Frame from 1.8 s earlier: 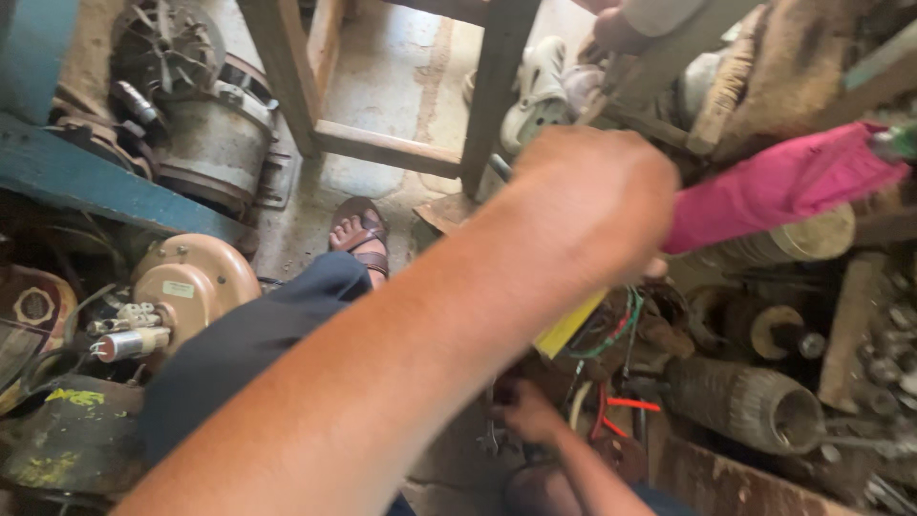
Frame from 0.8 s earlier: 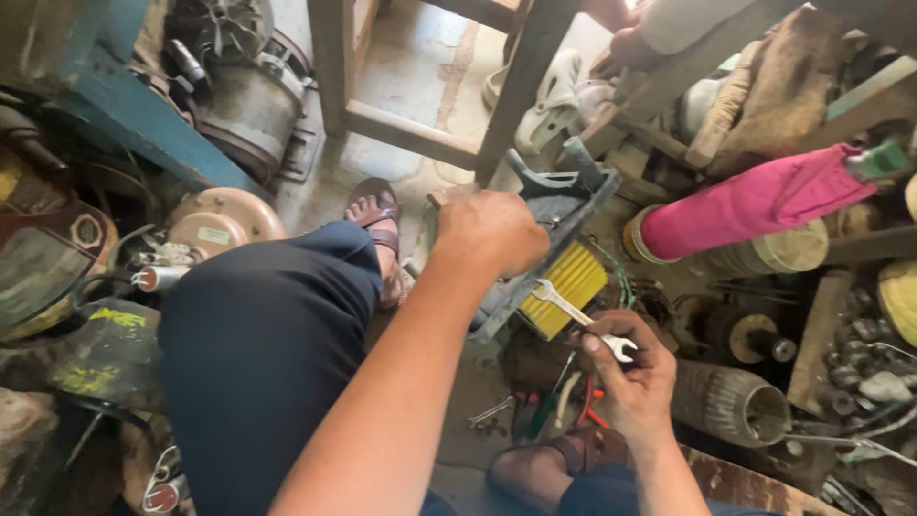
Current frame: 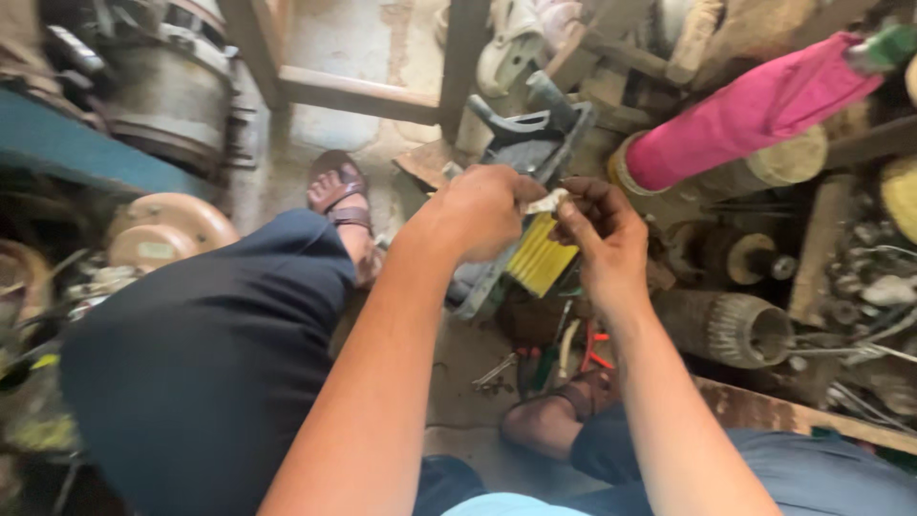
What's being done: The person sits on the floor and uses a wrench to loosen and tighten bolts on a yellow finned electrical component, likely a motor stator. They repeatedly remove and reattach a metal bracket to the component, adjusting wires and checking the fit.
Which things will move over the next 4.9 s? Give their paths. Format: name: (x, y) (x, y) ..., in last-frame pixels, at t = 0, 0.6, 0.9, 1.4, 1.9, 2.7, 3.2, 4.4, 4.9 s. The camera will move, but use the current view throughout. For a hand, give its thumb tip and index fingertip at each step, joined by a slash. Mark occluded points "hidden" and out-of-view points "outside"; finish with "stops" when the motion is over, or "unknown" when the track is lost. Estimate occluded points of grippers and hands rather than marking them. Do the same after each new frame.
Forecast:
silver open-ended wrench: (542, 205) (454, 236) (449, 248) (454, 244) (454, 235) hidden hidden hidden (450, 246)
left hand: (518, 212)/(546, 191) (446, 238)/(458, 235) (440, 250)/(452, 252) (449, 252)/(455, 247) (451, 243)/(451, 233) (455, 249)/(453, 239) (464, 252)/(452, 258) (425, 245)/(451, 235) (448, 254)/(462, 239)
right hand: (561, 208)/(566, 189) (517, 266)/(523, 251) (489, 269)/(497, 250) (484, 268)/(495, 249) (478, 269)/(494, 242) (478, 264)/(496, 244) (480, 263)/(492, 243) (474, 267)/(488, 244) (485, 269)/(496, 245)

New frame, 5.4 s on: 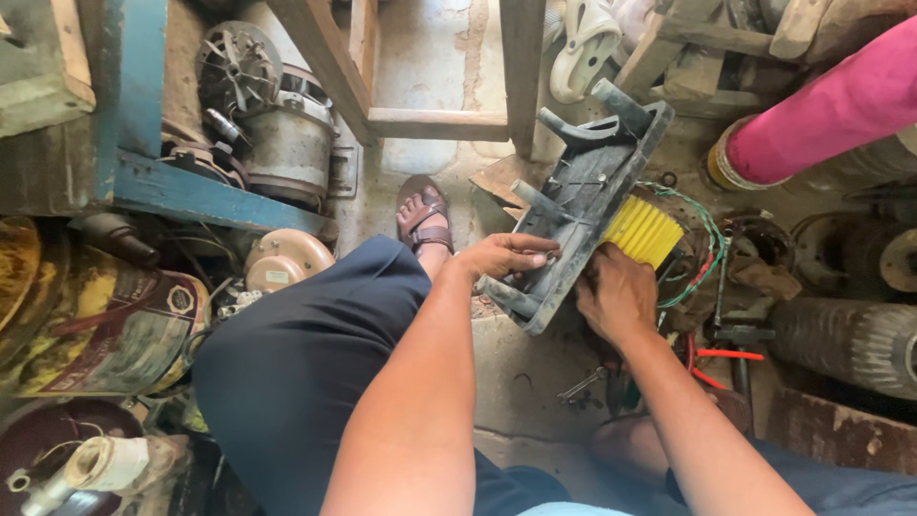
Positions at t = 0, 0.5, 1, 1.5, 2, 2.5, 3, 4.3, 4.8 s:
silver open-ended wrench: (542, 257) (543, 257) (537, 259) (533, 259) (485, 230) (480, 229) hidden hidden hidden
left hand: (542, 262)/(557, 248) (540, 268)/(550, 253) (536, 268)/(543, 251) (532, 268)/(543, 251) (504, 258)/(508, 249) (493, 243)/(486, 228) (485, 242)/(477, 232) (490, 245)/(486, 228) (492, 237)/(477, 233)
right hand: (578, 282)/(581, 261) (574, 282)/(585, 262) (570, 280)/(580, 260) (559, 287)/(572, 263) (526, 281)/(541, 261) (513, 276)/(522, 258) (506, 276)/(519, 264) stops

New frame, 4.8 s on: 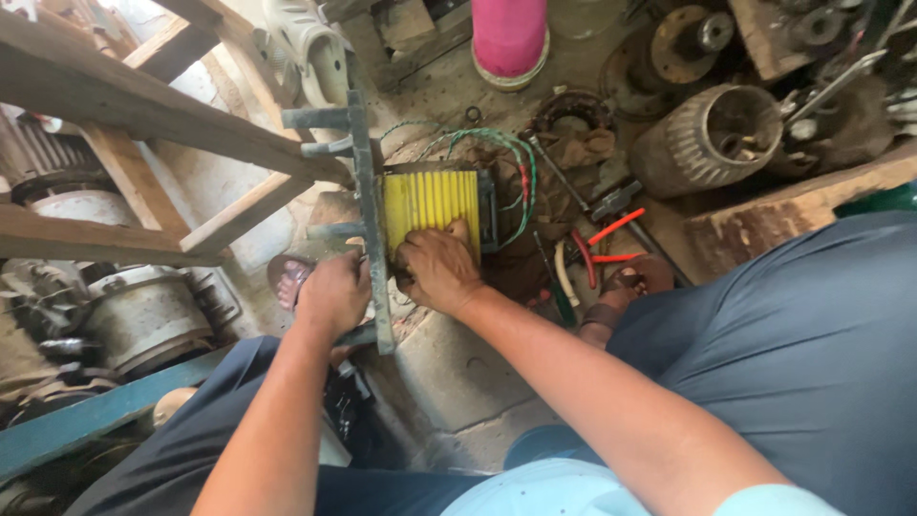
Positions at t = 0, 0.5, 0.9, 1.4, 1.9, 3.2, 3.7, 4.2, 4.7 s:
silver open-ended wrench: hidden hidden hidden (362, 266) (361, 264) (364, 248) hidden hidden hidden
grey base plate with legs: (368, 222) (368, 222) (368, 222) (368, 222) (368, 222) (368, 222) (360, 208) (332, 206) (330, 192)
left hand: (372, 262)/(363, 265) (375, 266)/(363, 272) (372, 263)/(363, 267) (374, 275)/(369, 260) (380, 269)/(372, 261) (389, 255)/(385, 260) (431, 271)/(407, 263) (347, 252)/(335, 259) (315, 246)/(289, 254)
right hand: (405, 286)/(406, 265) (406, 282)/(408, 263) (408, 283)/(406, 260) (408, 284)/(408, 258) (409, 280)/(411, 261) (501, 351)/(509, 334) (526, 291)/(536, 273) (489, 196)/(516, 184) (482, 202)/(506, 187)

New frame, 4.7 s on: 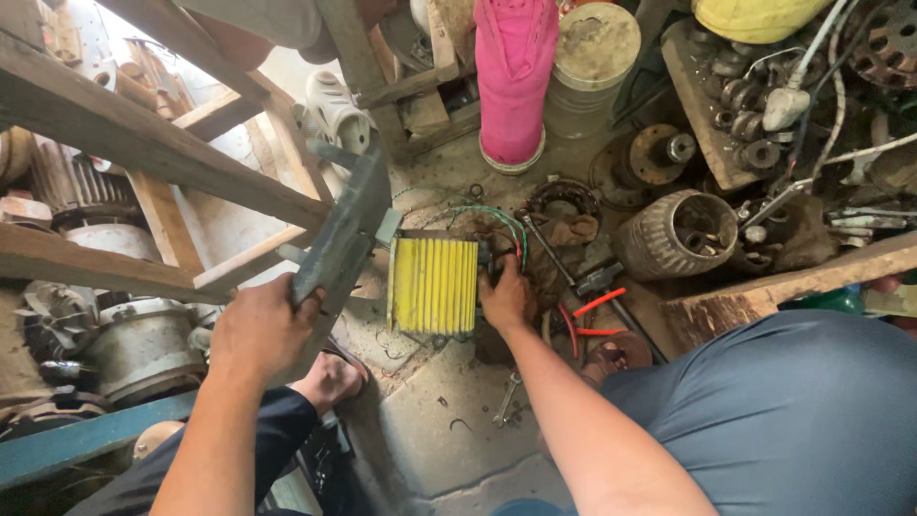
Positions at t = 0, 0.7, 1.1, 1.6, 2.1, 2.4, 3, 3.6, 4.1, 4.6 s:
left hand: (318, 293)/(293, 298) (344, 281)/(329, 287) (334, 280)/(314, 285) (339, 271)/(321, 267) (337, 269)/(320, 268) (339, 267)/(322, 267) (345, 263)/(330, 262) (341, 251)/(328, 268) (349, 247)/(336, 263) (350, 250)/(340, 270)
right hand: (478, 267)/(502, 255) (498, 268)/(515, 241) (530, 333)/(533, 330) (551, 375)/(553, 377) (526, 388)/(528, 388) (477, 396)/(470, 392) (530, 395)/(531, 394) (505, 403)/(504, 401) (507, 400)/(502, 384) (412, 292)/(405, 295)

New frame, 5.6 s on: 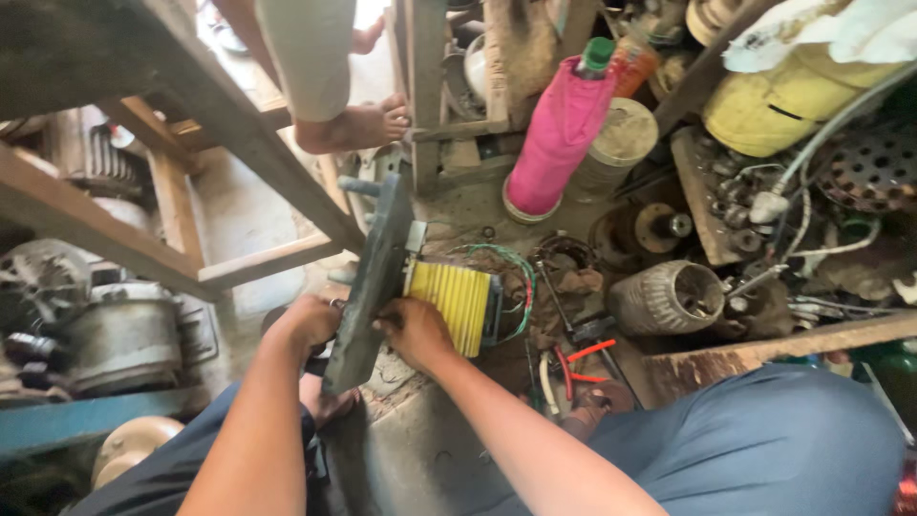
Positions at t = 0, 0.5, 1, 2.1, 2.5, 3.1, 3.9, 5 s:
silver open-ended wrench: hidden hidden hidden hidden (297, 327) (279, 341) hidden hidden
grey base plate with legs: (372, 284) (369, 286) (371, 282) (378, 257) (390, 250) (377, 262) (367, 262) (375, 259)
left hand: (343, 317)/(347, 323) (341, 322)/(334, 324) (366, 305)/(363, 311) (363, 273)/(335, 301) (378, 267)/(356, 288) (361, 276)/(341, 302) (348, 277)/(323, 307) (358, 277)/(335, 307)
right hand: (378, 326)/(383, 314) (348, 281)/(382, 291) (350, 282)/(383, 282) (377, 307)/(377, 299) (389, 294)/(388, 294) (372, 292)/(364, 304) (381, 365)/(373, 346) (377, 316)/(377, 305)

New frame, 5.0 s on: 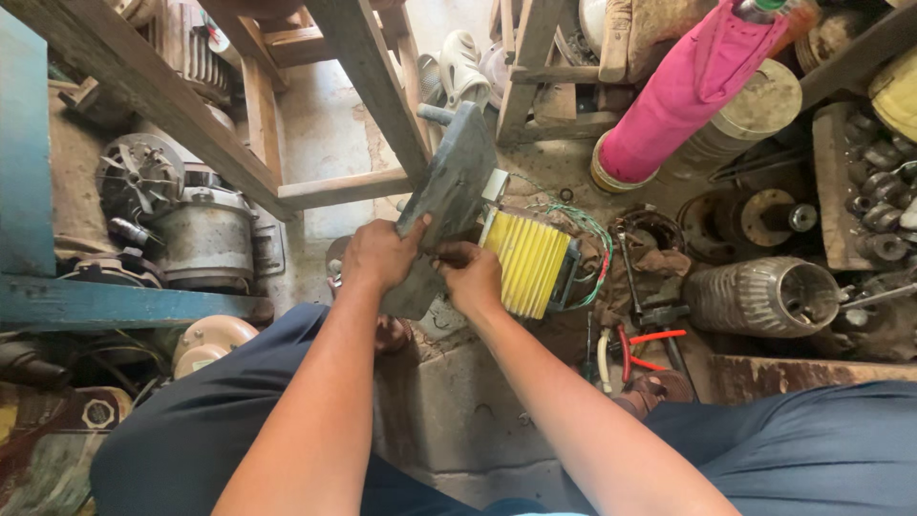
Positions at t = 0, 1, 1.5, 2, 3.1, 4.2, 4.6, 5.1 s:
silver open-ended wrench: hidden hidden hidden hidden hidden (444, 317) (453, 408) (452, 444)
grey base plate with legs: (444, 205) (444, 207) (445, 208) (444, 209) (447, 205) (455, 218) (463, 212) (471, 179)
left hand: (426, 220)/(397, 246) (430, 222)/(403, 244) (426, 220)/(397, 246) (426, 221)/(400, 247) (426, 223)/(400, 245) (409, 194)/(422, 261) (482, 210)/(467, 184) (470, 200)/(463, 168)
right hand: (436, 263)/(437, 253) (449, 231)/(424, 262) (444, 230)/(423, 253) (442, 223)/(422, 243) (444, 226)/(421, 257) (421, 255)/(413, 264) (442, 416)/(439, 401) (542, 400)/(548, 404)

